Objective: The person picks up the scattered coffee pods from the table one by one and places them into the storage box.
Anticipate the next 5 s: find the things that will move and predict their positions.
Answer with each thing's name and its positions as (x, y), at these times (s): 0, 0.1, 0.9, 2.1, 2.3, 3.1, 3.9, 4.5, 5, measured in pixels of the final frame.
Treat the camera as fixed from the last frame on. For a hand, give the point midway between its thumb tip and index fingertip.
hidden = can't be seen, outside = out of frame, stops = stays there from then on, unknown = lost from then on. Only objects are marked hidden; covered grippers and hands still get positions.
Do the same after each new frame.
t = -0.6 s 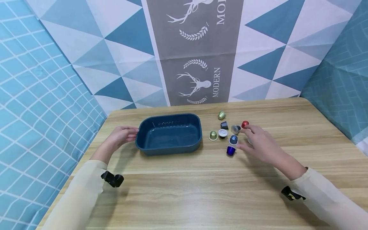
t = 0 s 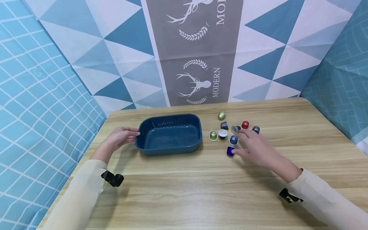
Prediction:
dark teal plastic storage box: (169, 134) (169, 134) (169, 135) (172, 143) stops
shiny cobalt blue coffee pod: (231, 151) (231, 151) (231, 151) (230, 151) (230, 151) (228, 149) (224, 147) (219, 141) (214, 138)
left hand: (134, 132) (134, 133) (134, 134) (137, 140) stops
right hand: (232, 143) (231, 145) (225, 150) (224, 154) (224, 153) (221, 152) (218, 151) (213, 145) (208, 141)

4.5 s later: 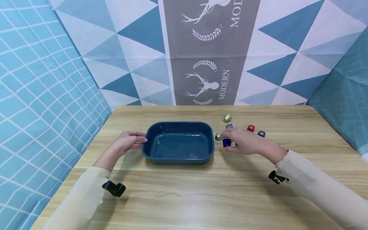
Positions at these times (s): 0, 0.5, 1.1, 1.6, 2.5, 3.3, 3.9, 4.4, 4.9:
shiny cobalt blue coffee pod: (227, 142) (222, 139) (215, 138) (209, 136) (196, 131) (183, 129) (173, 131) (167, 134) (163, 135)
right hand: (220, 146) (215, 142) (208, 141) (202, 140) (187, 134) (175, 132) (167, 135) (161, 137) (158, 138)

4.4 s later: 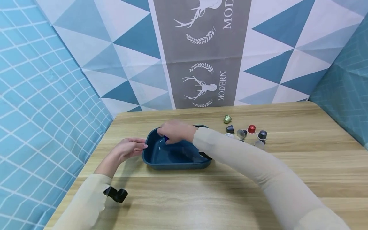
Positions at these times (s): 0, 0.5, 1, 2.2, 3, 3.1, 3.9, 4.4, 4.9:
right hand: (160, 142) (157, 142) (153, 141) (171, 141) (187, 141) (189, 140) (214, 137) (226, 140) (234, 145)

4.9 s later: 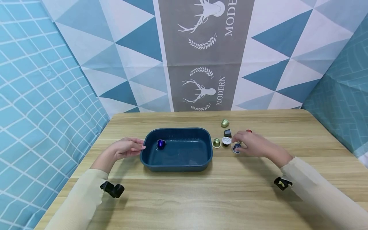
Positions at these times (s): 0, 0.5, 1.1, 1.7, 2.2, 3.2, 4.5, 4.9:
steel blue coffee pod with silver rim: (237, 148) (237, 148) (237, 147) (236, 146) (233, 143) (225, 138) (214, 132) (211, 131)
right hand: (232, 148) (232, 150) (232, 150) (232, 148) (228, 145) (221, 141) (209, 133) (205, 133)

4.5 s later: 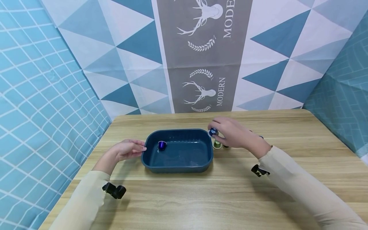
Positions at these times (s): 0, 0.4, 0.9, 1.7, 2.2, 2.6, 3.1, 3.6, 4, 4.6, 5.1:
steel blue coffee pod with silver rim: (213, 132) (210, 132) (204, 130) (191, 128) (183, 129) (177, 132) (173, 138) (169, 143) (169, 144) stops
right hand: (208, 134) (205, 134) (200, 132) (186, 130) (178, 131) (172, 134) (167, 139) (164, 144) (162, 143) (165, 142) (174, 143)

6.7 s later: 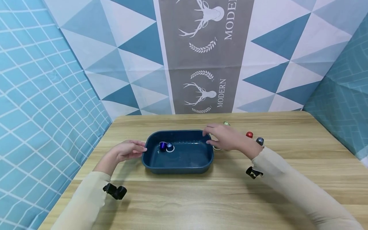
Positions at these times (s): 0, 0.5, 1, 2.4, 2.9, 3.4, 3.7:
right hand: (202, 141) (213, 139) (219, 141) (223, 144) (222, 142) (221, 140) (221, 139)

